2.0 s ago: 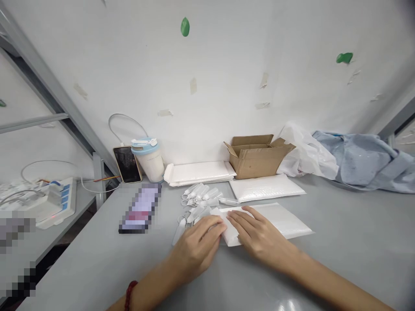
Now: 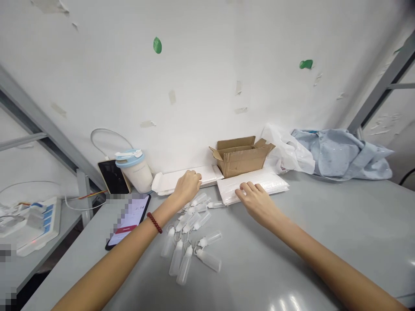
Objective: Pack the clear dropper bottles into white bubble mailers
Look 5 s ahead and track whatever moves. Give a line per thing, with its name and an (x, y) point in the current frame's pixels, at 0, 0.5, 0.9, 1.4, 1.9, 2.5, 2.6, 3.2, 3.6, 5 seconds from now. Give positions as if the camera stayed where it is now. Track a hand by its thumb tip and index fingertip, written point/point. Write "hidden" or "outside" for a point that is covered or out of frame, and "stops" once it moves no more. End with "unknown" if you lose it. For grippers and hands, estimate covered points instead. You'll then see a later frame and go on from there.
white bubble mailer: (187, 177) (186, 176) (198, 193) (203, 199) (228, 216) (234, 225) (232, 225) (243, 218) stops
clear dropper bottle: (182, 222) (182, 222) (182, 222) (182, 222) hidden hidden hidden (183, 218) (171, 208) hidden
left hand: (200, 181)/(202, 183) (187, 181)/(190, 184) (204, 209)/(206, 214) (171, 196)/(170, 189) (193, 220)/(197, 209) (199, 222)/(198, 235) (197, 218)/(194, 236) (188, 220)/(190, 212) (171, 204)/(165, 203) (191, 232)/(194, 221)
right hand: (250, 195)/(242, 197) (231, 208)/(232, 196) (230, 209)/(222, 203) (235, 208)/(229, 213) (227, 230)/(215, 211) (224, 236)/(208, 220) (226, 232)/(210, 223) (232, 219)/(220, 207) (229, 224)/(218, 208) (229, 219)/(220, 204)

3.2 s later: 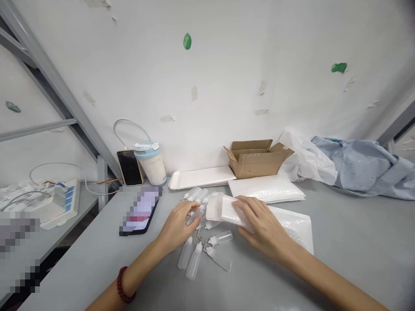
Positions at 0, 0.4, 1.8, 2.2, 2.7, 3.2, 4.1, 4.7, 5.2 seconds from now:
white bubble mailer: (261, 222) (259, 224) (261, 222) (258, 222) (255, 228) (257, 228) (258, 222) (256, 226) (255, 231)
clear dropper bottle: (193, 214) (183, 203) hidden hidden hidden hidden hidden hidden hidden
clear dropper bottle: (194, 262) (194, 262) (194, 262) (192, 242) (199, 214) hidden hidden hidden hidden
clear dropper bottle: (185, 254) (185, 254) (185, 254) (185, 254) (185, 254) (185, 254) (179, 252) (195, 212) hidden
left hand: (200, 216)/(201, 209) (185, 199)/(179, 197) (203, 228)/(205, 219) (196, 229)/(200, 218) (200, 215)/(195, 211) (200, 214)/(200, 215) (191, 232)/(187, 231) (187, 211)/(185, 212) (204, 225)/(207, 228)
right hand: (245, 222)/(233, 207) (242, 226)/(231, 208) (242, 221)/(234, 205) (242, 222)/(234, 205) (239, 229)/(228, 213) (240, 229)/(230, 213) (241, 222)/(233, 206) (240, 228)/(229, 211) (241, 236)/(227, 218)

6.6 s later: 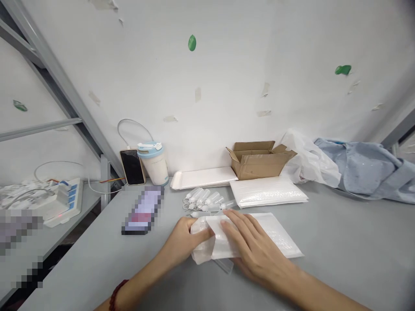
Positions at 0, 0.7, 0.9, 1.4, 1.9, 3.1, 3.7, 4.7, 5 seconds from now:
white bubble mailer: (248, 237) (249, 238) (252, 235) (256, 231) (257, 235) (274, 186) stops
white bubble mailer: (204, 178) (204, 178) (204, 178) (204, 178) (204, 178) (204, 178) (204, 176) (206, 180) (225, 207)
left hand: (215, 232)/(204, 241) (214, 225)/(211, 251) (209, 216)/(210, 244) (214, 242)/(225, 230) (215, 242)/(227, 243) (241, 188)/(243, 196) (205, 183)/(207, 184) (199, 192)/(204, 193) (218, 224)/(226, 222)
right hand: (240, 242)/(222, 225) (239, 240)/(222, 224) (238, 241)/(221, 226) (244, 237)/(225, 223) (241, 245)/(228, 234) (270, 195)/(256, 191) (263, 200)/(250, 198) (250, 207)/(242, 196) (257, 213)/(243, 209)

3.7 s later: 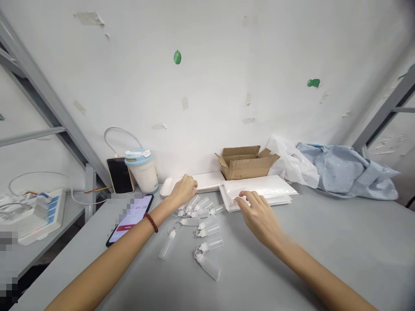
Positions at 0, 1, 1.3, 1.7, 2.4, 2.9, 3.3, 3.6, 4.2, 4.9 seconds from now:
white bubble mailer: (193, 182) (193, 186) (208, 213) (211, 202) (243, 244) (243, 232) (250, 230) (251, 231) (250, 233) (251, 241)
clear dropper bottle: (208, 266) (208, 266) (208, 266) (208, 266) (208, 266) (208, 266) (206, 265) (190, 223) hidden hidden
left hand: (195, 189)/(198, 190) (187, 198)/(193, 200) (205, 230)/(212, 227) (175, 200)/(179, 199) (209, 236)/(213, 234) (201, 220)/(193, 240) (204, 270)/(221, 268) (190, 222)/(194, 212) (198, 221)/(196, 213) (202, 224)/(204, 233)
right hand: (249, 204)/(237, 202) (236, 211)/(229, 201) (242, 217)/(229, 213) (244, 214)/(237, 218) (221, 261)/(211, 222) (231, 238)/(218, 220) (231, 232)/(223, 214) (231, 233)/(223, 214) (231, 235)/(222, 217) (229, 243)/(217, 224)

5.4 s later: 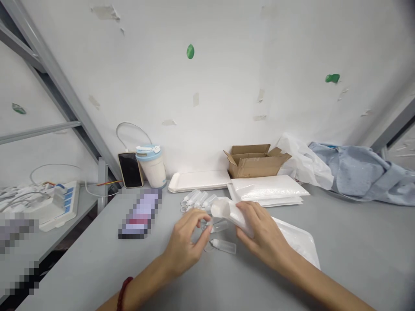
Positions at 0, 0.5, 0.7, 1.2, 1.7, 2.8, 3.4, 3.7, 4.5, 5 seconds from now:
white bubble mailer: (266, 231) (266, 230) (265, 231) (262, 234) (263, 241) (261, 239) (265, 250) (269, 248) (257, 258) (249, 234)
clear dropper bottle: (224, 246) (217, 235) (199, 211) hidden hidden hidden hidden hidden hidden hidden
clear dropper bottle: (177, 239) (177, 239) (177, 239) (177, 239) (177, 239) (197, 223) hidden hidden hidden hidden
left hand: (211, 228)/(216, 224) (213, 244)/(220, 229) (198, 219)/(192, 206) (206, 216)/(206, 213) (213, 224)/(223, 240) (209, 223)/(208, 220) (214, 245)/(221, 250) (219, 239)/(222, 247) (222, 255)/(213, 256) (213, 220)/(213, 239)
right hand: (242, 226)/(234, 210) (242, 225)/(234, 209) (241, 227)/(233, 210) (240, 235)/(228, 218) (237, 240)/(226, 224) (241, 244)/(225, 219) (238, 259)/(218, 236) (239, 256)/(219, 234) (239, 281)/(213, 252) (236, 241)/(222, 228)

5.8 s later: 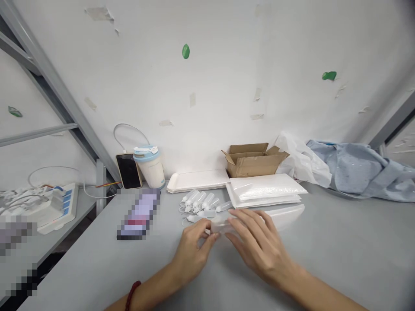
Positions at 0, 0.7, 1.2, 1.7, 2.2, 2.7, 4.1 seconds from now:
white bubble mailer: (258, 221) (265, 183) (269, 180) stops
white bubble mailer: (198, 181) (198, 181) (200, 178) (199, 179) (196, 168) (208, 183) (244, 251)
left hand: (218, 232)/(221, 235) (243, 185)/(245, 189) (197, 184)/(202, 182) (189, 184)/(192, 188) (186, 177)/(187, 179) (186, 200)/(190, 201) (209, 239)/(209, 238)
right hand: (234, 232)/(228, 222) (265, 195)/(253, 191) (266, 198)/(251, 193) (254, 198)/(246, 199) (248, 200)/(244, 196) (247, 206)/(248, 194) (230, 276)/(213, 230)

